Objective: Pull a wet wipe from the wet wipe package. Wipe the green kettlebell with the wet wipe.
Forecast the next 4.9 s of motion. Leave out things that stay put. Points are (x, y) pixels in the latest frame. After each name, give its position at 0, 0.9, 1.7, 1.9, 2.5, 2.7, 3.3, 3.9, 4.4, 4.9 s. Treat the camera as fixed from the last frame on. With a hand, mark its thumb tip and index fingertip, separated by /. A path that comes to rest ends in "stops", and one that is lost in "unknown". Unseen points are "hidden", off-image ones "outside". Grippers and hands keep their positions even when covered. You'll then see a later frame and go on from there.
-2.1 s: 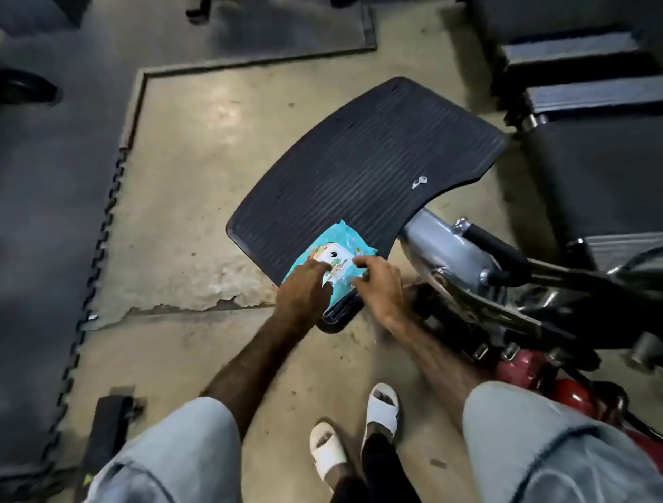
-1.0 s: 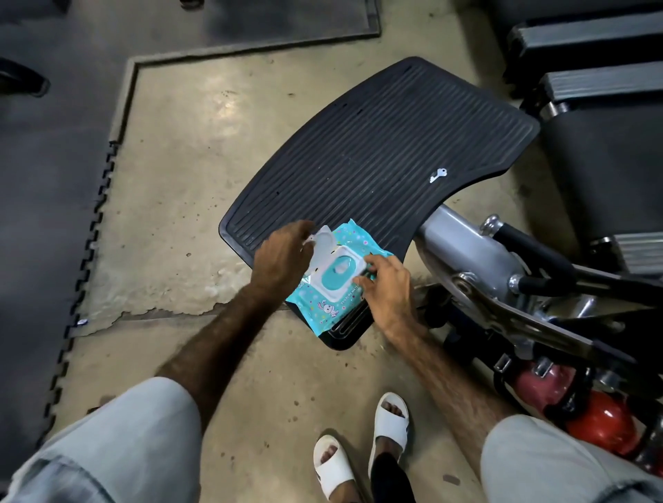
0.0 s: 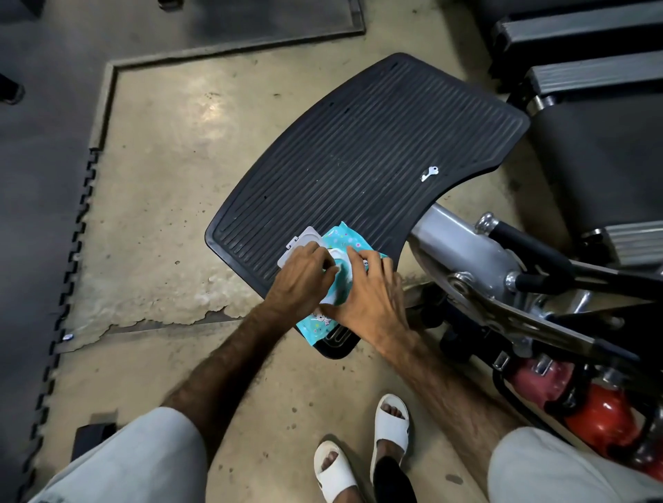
turquoise wet wipe package: (336, 280) (333, 281) (333, 285) (335, 284) (327, 299) stops
white wet wipe: hidden (329, 257) (324, 254) (321, 245) (322, 260) (336, 285) hidden hidden hidden hidden
left hand: (335, 264)/(328, 266) (338, 266)/(330, 244) (335, 261)/(323, 251) (320, 240)/(319, 234) (312, 239)/(324, 234) (321, 240)/(335, 237) unknown
right hand: (314, 304)/(352, 247) (316, 307)/(354, 237) (315, 308)/(356, 243) (318, 308)/(355, 242) (375, 287)/(360, 246) (373, 271)/(361, 243) unknown

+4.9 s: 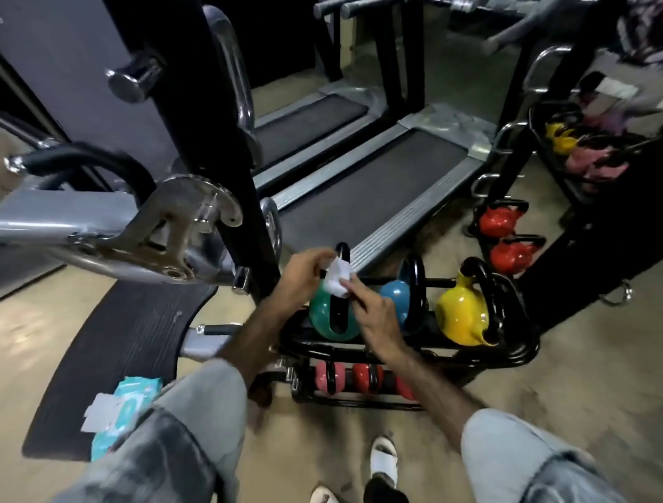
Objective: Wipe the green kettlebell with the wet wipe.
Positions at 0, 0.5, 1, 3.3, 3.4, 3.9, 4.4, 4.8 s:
white wet wipe: (338, 277) (335, 286) (338, 291) (338, 286) (340, 290) (339, 304) (345, 300) (344, 271)
left hand: (320, 274)/(331, 257) (342, 268)/(349, 252) (343, 271)/(351, 253) (344, 272)/(350, 251) (344, 273)/(349, 250) (341, 272)/(351, 252) (341, 273)/(348, 253) (332, 314)/(336, 291)
right hand: (349, 297)/(345, 277) (344, 282)/(340, 276) (347, 287)/(350, 287) (331, 321)/(334, 306) (330, 322)/(335, 315) (344, 310)/(350, 295) (350, 298)/(345, 292) (348, 273)/(351, 269)

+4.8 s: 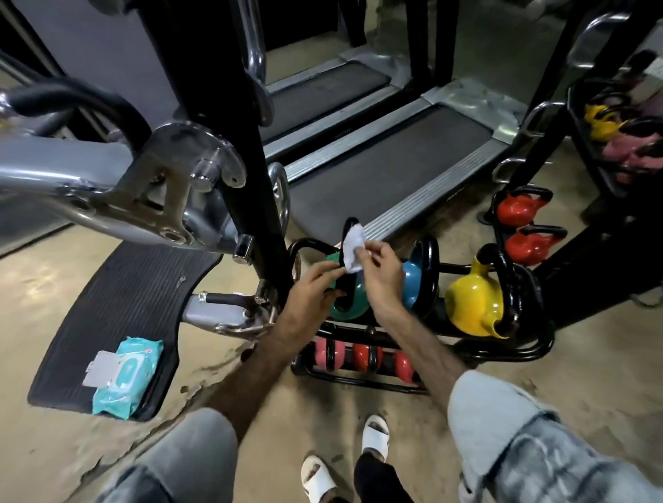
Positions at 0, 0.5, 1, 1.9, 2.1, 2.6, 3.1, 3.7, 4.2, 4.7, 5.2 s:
white wet wipe: (353, 248) (340, 244) (338, 244) (341, 234) (339, 234) (340, 223) (364, 231) (364, 230) (337, 216) (358, 212) (408, 251)
left hand: (337, 292)/(343, 268) (350, 292)/(347, 268) (347, 290)/(353, 259) (347, 273)/(357, 234) (346, 268)/(358, 231) (346, 273)/(357, 237) (345, 281)/(351, 242) (343, 281)/(351, 243) (344, 272)/(355, 237) (343, 275)/(351, 238) (348, 276)/(352, 250)
right hand: (357, 250)/(361, 247) (345, 244)/(337, 239) (343, 232)/(337, 235) (343, 222)/(340, 231) (340, 224)/(344, 234) (354, 221)/(344, 220) (362, 234)/(348, 245) (359, 227)/(356, 224) (345, 217)/(333, 218) (360, 216)/(347, 211) (411, 243)/(417, 231)

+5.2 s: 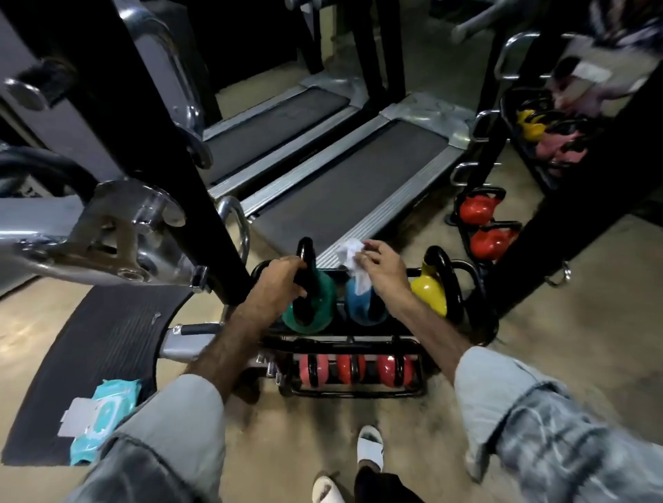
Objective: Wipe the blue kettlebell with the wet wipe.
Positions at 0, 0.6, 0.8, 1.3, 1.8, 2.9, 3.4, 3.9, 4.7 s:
white wet wipe: (354, 262) (382, 293) (379, 303) (379, 308) (380, 303) (381, 313) (374, 302) (371, 323) (373, 288)
left hand: (303, 292)/(304, 268) (382, 274)/(393, 263) (377, 273)/(391, 263) (378, 272)/(393, 262) (376, 268)/(391, 257) (377, 272)/(391, 256) (372, 264)/(384, 256) (369, 260)/(386, 255) (374, 269)/(380, 255)
right hand: (356, 255)/(360, 244) (385, 302)/(386, 296) (381, 312)/(382, 308) (377, 313)/(379, 309) (381, 304)/(386, 305) (385, 319)/(381, 316) (370, 324)/(366, 321) (383, 313)/(376, 305) (383, 290)/(381, 274)

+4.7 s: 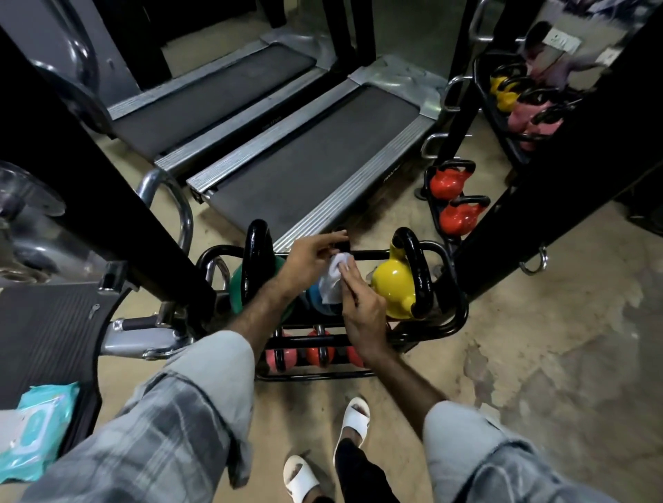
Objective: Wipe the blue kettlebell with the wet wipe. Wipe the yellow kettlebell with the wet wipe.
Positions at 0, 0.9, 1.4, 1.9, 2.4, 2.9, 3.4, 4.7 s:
white wet wipe: (334, 278) (329, 237) (329, 244) (330, 246) (347, 231) (349, 235) (348, 219) (420, 262)
left hand: (335, 255)/(342, 239) (335, 288)/(344, 270) (335, 283)/(346, 263) (335, 287)/(342, 269) (337, 283)/(340, 271) (339, 288)/(339, 272) (339, 289)/(339, 275) (358, 266)/(377, 257)
right hand: (344, 281)/(342, 262) (339, 229)/(330, 230) (334, 231)/(335, 240) (331, 234)/(333, 239) (345, 237)/(336, 247) (345, 242)/(341, 243) (349, 234)/(348, 228) (432, 269)/(437, 260)

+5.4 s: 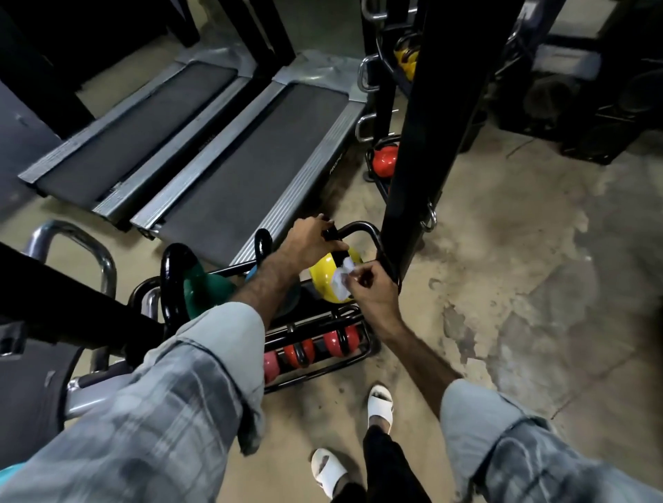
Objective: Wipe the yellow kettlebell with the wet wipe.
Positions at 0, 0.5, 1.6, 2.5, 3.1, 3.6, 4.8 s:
white wet wipe: (344, 278) (346, 282) (346, 281) (346, 287) (338, 276) (343, 256) (320, 222)
left hand: (347, 244)/(333, 231) (345, 246)/(331, 222) (345, 245)/(330, 225) (346, 244)/(331, 221) (339, 241)/(330, 219) (332, 264)/(331, 243) (355, 271)/(341, 269)
right hand: (342, 275)/(353, 275) (342, 287)/(352, 271) (344, 287)/(356, 268) (354, 288)/(345, 288) (349, 289)/(337, 282) (355, 256)/(346, 247) (323, 216)/(318, 216)

